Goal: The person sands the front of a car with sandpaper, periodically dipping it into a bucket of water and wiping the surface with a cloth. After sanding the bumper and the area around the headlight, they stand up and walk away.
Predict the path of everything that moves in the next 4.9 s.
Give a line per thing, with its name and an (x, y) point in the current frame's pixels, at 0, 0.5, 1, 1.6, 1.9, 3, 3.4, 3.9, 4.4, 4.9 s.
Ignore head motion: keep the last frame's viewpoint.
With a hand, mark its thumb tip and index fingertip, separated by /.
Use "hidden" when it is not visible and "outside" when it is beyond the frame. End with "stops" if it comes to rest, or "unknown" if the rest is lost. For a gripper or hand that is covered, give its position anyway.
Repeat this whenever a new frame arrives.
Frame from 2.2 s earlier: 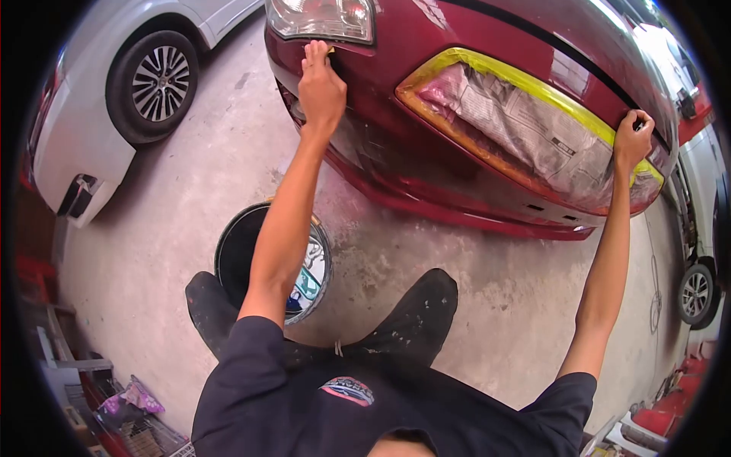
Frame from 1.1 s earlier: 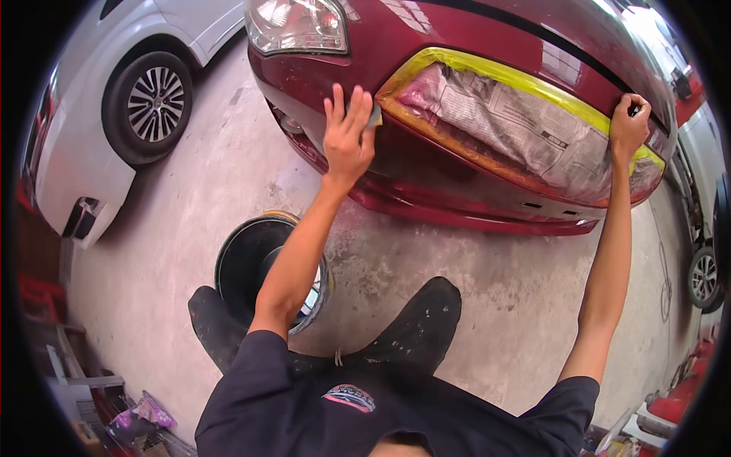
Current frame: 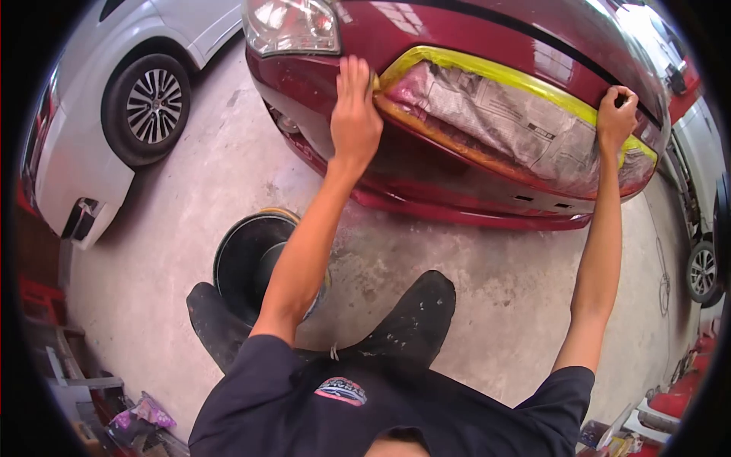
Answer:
gray sandpaper with yellow backing: (370, 82) (364, 32) (368, 62) (369, 46) (373, 44) (307, 65) (278, 67) (223, 223) (308, 229) (279, 251)
left hand: (363, 83)/(362, 57) (364, 43)/(364, 21) (369, 72)/(365, 48) (369, 48)/(369, 28) (373, 44)/(368, 25) (311, 73)/(306, 58) (279, 70)/(280, 70) (227, 206)/(230, 220) (293, 227)/(279, 233) (270, 212)/(269, 198)
right hand: (614, 86)/(619, 87) (616, 88)/(620, 89) (620, 95)/(625, 94) (623, 98)/(626, 99) (623, 100)/(625, 100) (617, 89)/(620, 88) (618, 90)/(619, 87) (652, 127)/(657, 127) (308, 238)/(321, 232) (278, 257)/(282, 250)

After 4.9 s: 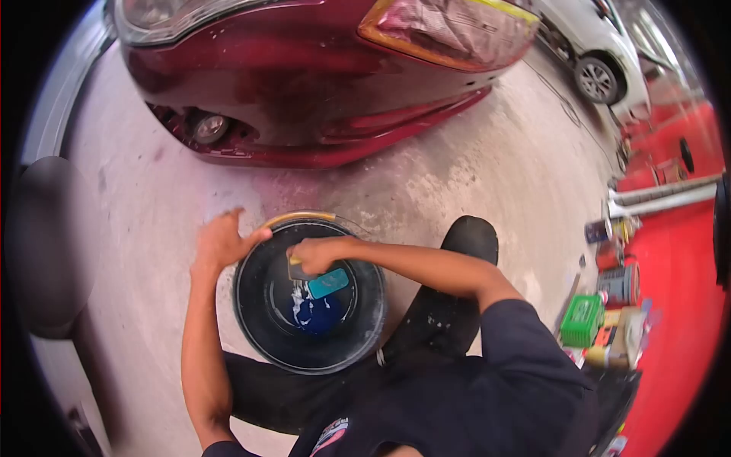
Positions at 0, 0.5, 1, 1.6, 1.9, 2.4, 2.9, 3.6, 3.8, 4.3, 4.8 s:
gray sandpaper with yellow backing: (300, 266) (299, 278) (359, 136) (367, 104) (371, 88) (378, 64) (427, 67) (472, 75) (437, 76) (408, 82) (379, 90)
left hand: (268, 230)/(246, 220) (256, 258)/(249, 250) (204, 20)/(207, 30) outside outside outside outside outside outside outside outside
right hand: (307, 270)/(298, 264) (290, 278)/(293, 274) (372, 125)/(354, 127) (312, 42)/(364, 48) (412, 60)/(432, 80) (330, 44)/(410, 68) (439, 42)/(460, 82) (453, 50)/(474, 79) (423, 56)/(457, 84) (463, 64)/(472, 84) (352, 72)/(396, 98)

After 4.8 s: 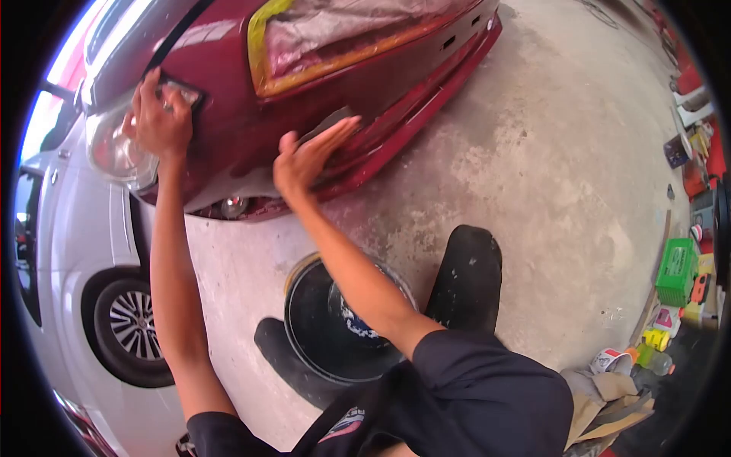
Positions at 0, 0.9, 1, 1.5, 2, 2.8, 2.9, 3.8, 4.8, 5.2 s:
gray sandpaper with yellow backing: (328, 123) (397, 83) (391, 85) (360, 101) (374, 81) (398, 48) (386, 53) (302, 101) (431, 29) (407, 50)
right hand: (289, 127)/(354, 118) (374, 68)/(413, 83) (384, 67)/(419, 81) (334, 102)/(382, 94) (386, 66)/(424, 69) (361, 48)/(412, 48) (331, 67)/(387, 69) (248, 121)/(332, 84) (400, 17)/(449, 29) (360, 45)/(423, 53)

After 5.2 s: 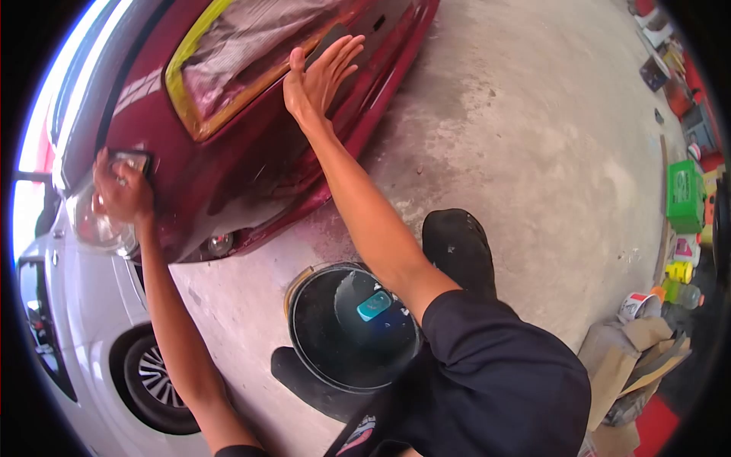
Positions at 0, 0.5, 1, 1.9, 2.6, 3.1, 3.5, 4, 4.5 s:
gray sandpaper with yellow backing: (328, 46) (271, 107) (277, 122) (285, 143) (278, 130) (311, 112) (341, 97) (350, 157) (360, 216)
left hand: (117, 162)/(104, 145) (118, 162)/(106, 147) (116, 162)/(104, 146) (117, 162)/(105, 147) (116, 163)/(104, 149) (115, 163)/(103, 149) (117, 170)/(99, 161) unknown
right hand: (277, 58)/(348, 42) (236, 117)/(313, 75) (313, 53)/(363, 55) (254, 148)/(307, 132) (259, 123)/(316, 103) (303, 73)/(344, 60) (355, 85)/(333, 90) unknown

